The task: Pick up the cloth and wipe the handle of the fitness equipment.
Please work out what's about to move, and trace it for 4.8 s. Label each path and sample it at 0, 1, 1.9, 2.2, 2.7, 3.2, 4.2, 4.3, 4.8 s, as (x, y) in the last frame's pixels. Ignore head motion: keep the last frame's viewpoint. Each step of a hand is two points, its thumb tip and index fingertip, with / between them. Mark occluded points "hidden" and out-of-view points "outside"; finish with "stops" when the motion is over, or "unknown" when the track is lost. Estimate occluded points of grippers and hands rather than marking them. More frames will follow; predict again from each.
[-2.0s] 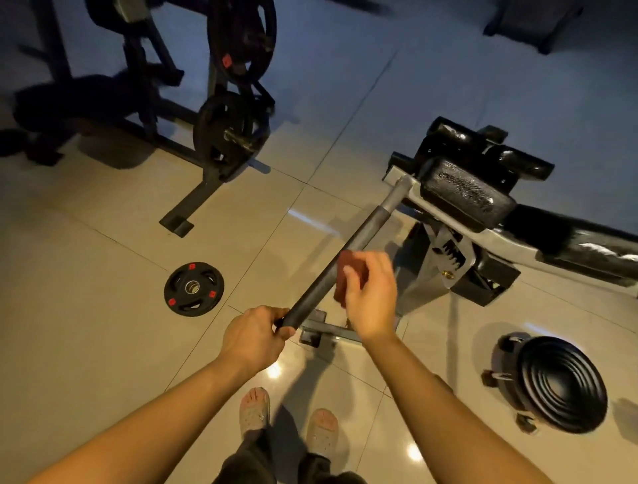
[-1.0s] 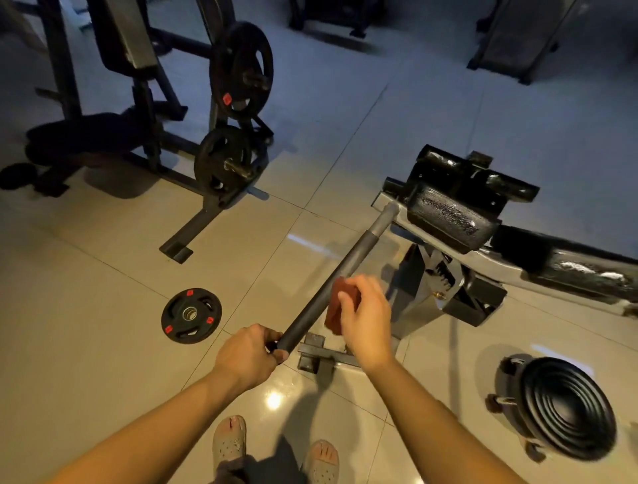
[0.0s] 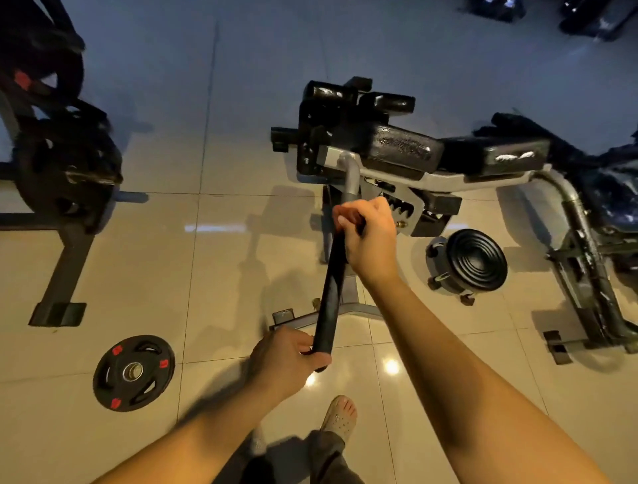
reddish-brown cloth: (346, 219) (343, 269) (343, 288) (354, 221) (348, 255) (335, 330) (337, 294) (345, 242) (346, 221)
right hand: (345, 218)/(340, 212) (347, 258)/(349, 256) (343, 277)/(343, 275) (355, 212)/(354, 211) (349, 246)/(349, 244) (337, 318)/(339, 315) (336, 288)/(337, 287) (343, 235)/(343, 232) (348, 214)/(349, 215)

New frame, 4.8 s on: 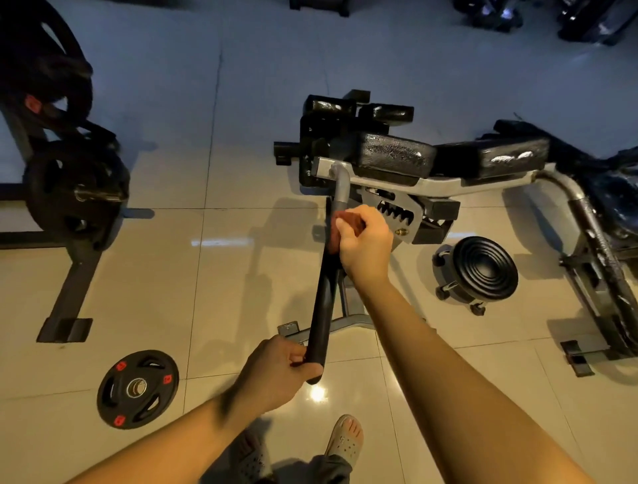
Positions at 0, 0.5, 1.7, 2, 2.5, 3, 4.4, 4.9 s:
reddish-brown cloth: (340, 229) (341, 231) (334, 249) (334, 301) (319, 344) (335, 319) (343, 201) (332, 293)
left hand: (321, 366)/(320, 363) (323, 368)/(321, 360) (321, 370)/(317, 376) (322, 367)/(320, 368) (321, 367)/(314, 376) (320, 369)/(323, 360) (342, 219)/(335, 213) (321, 312)/(321, 307)
right hand: (342, 222)/(342, 223) (342, 223)/(342, 223) (335, 246)/(333, 245) (333, 296)/(333, 298) (323, 328)/(319, 325) (332, 307)/(330, 304) (377, 232)/(371, 230) (362, 217)/(354, 231)

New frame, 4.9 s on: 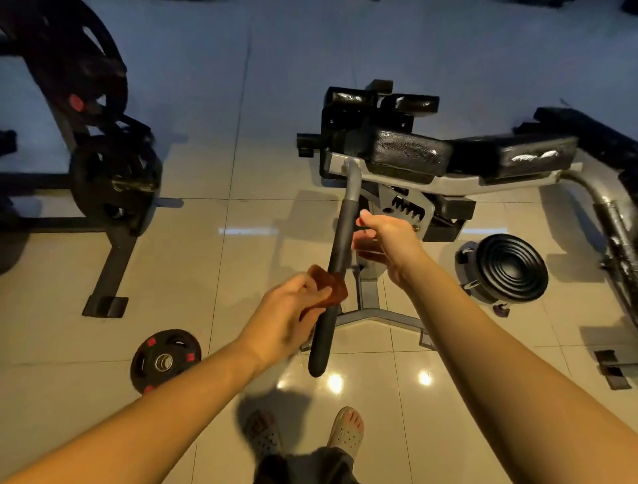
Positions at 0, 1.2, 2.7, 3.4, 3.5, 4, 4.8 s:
reddish-brown cloth: (329, 286) (323, 284) (331, 331) (387, 225) (376, 210) (348, 313) (361, 314)
left hand: (317, 304)/(318, 300) (309, 297)/(324, 288) (322, 357)/(337, 339) (322, 235)/(321, 228) (328, 231)/(321, 230) (347, 220)/(333, 221) (345, 218)/(332, 224)
right hand: (362, 214)/(354, 227) (347, 215)/(353, 226) (373, 274)/(376, 287) (393, 221)/(400, 222) (378, 208)/(383, 209) (350, 306)/(350, 303) (374, 301)/(371, 298)

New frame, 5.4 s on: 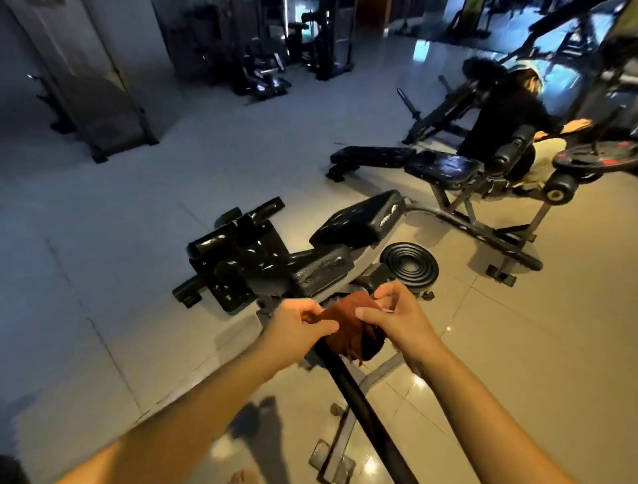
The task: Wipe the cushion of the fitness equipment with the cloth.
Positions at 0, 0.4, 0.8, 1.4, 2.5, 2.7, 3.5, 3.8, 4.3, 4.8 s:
reddish-brown cloth: (352, 324) (315, 304) (345, 277) (323, 270) (331, 265) (325, 266) (323, 267) (348, 255) (322, 271) (307, 277)
left hand: (337, 323)/(330, 326) (310, 301)/(317, 299) (294, 267)/(299, 261) (299, 280)/(320, 256) (301, 283)/(320, 259) stops
right hand: (355, 312)/(370, 300) (320, 284)/(337, 281) (349, 273)/(354, 252) (320, 275)/(322, 258) (336, 263)/(340, 253) (327, 264)/(332, 254) (323, 265)/(326, 254) (351, 252)/(352, 245) (322, 267)/(324, 261) (309, 272)/(311, 265)

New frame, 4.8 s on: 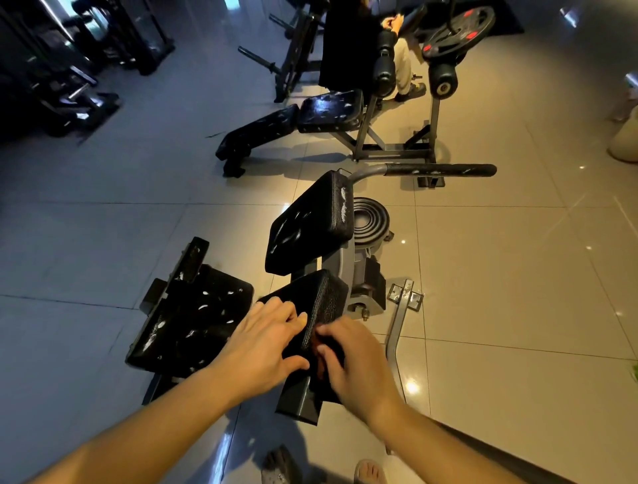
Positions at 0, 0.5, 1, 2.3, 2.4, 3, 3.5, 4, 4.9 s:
reddish-brown cloth: (321, 351) (325, 320) (336, 293) (335, 299) (313, 350) (335, 305) (321, 319) (333, 317) (285, 374)
left hand: (317, 357)/(313, 310) (317, 355)/(313, 307) (318, 352)/(313, 303) (315, 353)/(312, 305) (312, 351)/(311, 307) (314, 353)/(309, 304) (309, 356)/(288, 296) (269, 356)/(269, 297) (234, 369)/(247, 324)
right hand: (319, 343)/(315, 332) (326, 308)/(323, 302) (339, 280)/(337, 277) (334, 293)/(336, 289) (310, 347)/(312, 340) (333, 317)/(329, 299) (325, 333)/(313, 312) (331, 329)/(324, 308) (286, 383)/(298, 371)

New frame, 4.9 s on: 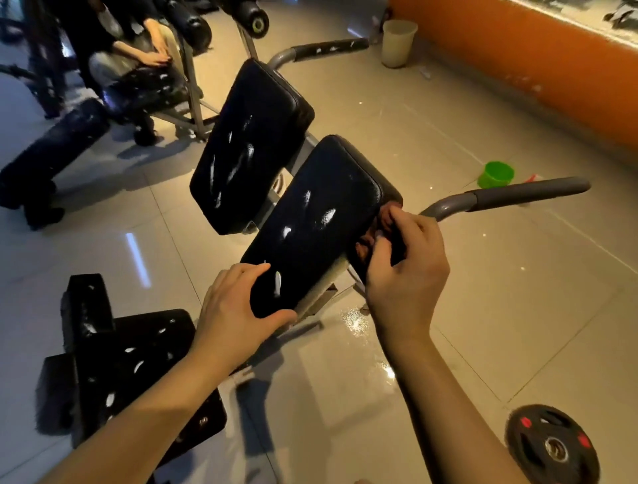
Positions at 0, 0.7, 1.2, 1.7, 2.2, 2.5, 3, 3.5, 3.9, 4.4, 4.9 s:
reddish-brown cloth: (379, 233) (355, 248) (334, 263) (332, 275) (343, 257) (295, 318) (285, 324) (298, 323) (367, 227) (280, 329) (299, 314)
left hand: (294, 309)/(270, 260) (314, 293)/(297, 219) (277, 318)/(257, 310) (273, 334)/(264, 324) (270, 334)/(262, 328) (271, 334)/(263, 327) (273, 335)/(264, 331) (273, 330)/(263, 329) (274, 330)/(264, 328) (273, 326)/(264, 324) (270, 332)/(262, 325)
right hand: (387, 238)/(393, 213) (354, 264)/(359, 245) (340, 275)/(337, 265) (337, 283)/(337, 273) (356, 269)/(351, 257) (295, 323)/(294, 316) (288, 329)/(288, 318) (297, 329)/(294, 324) (367, 241)/(372, 233) (276, 341)/(277, 330) (298, 324)/(297, 317)

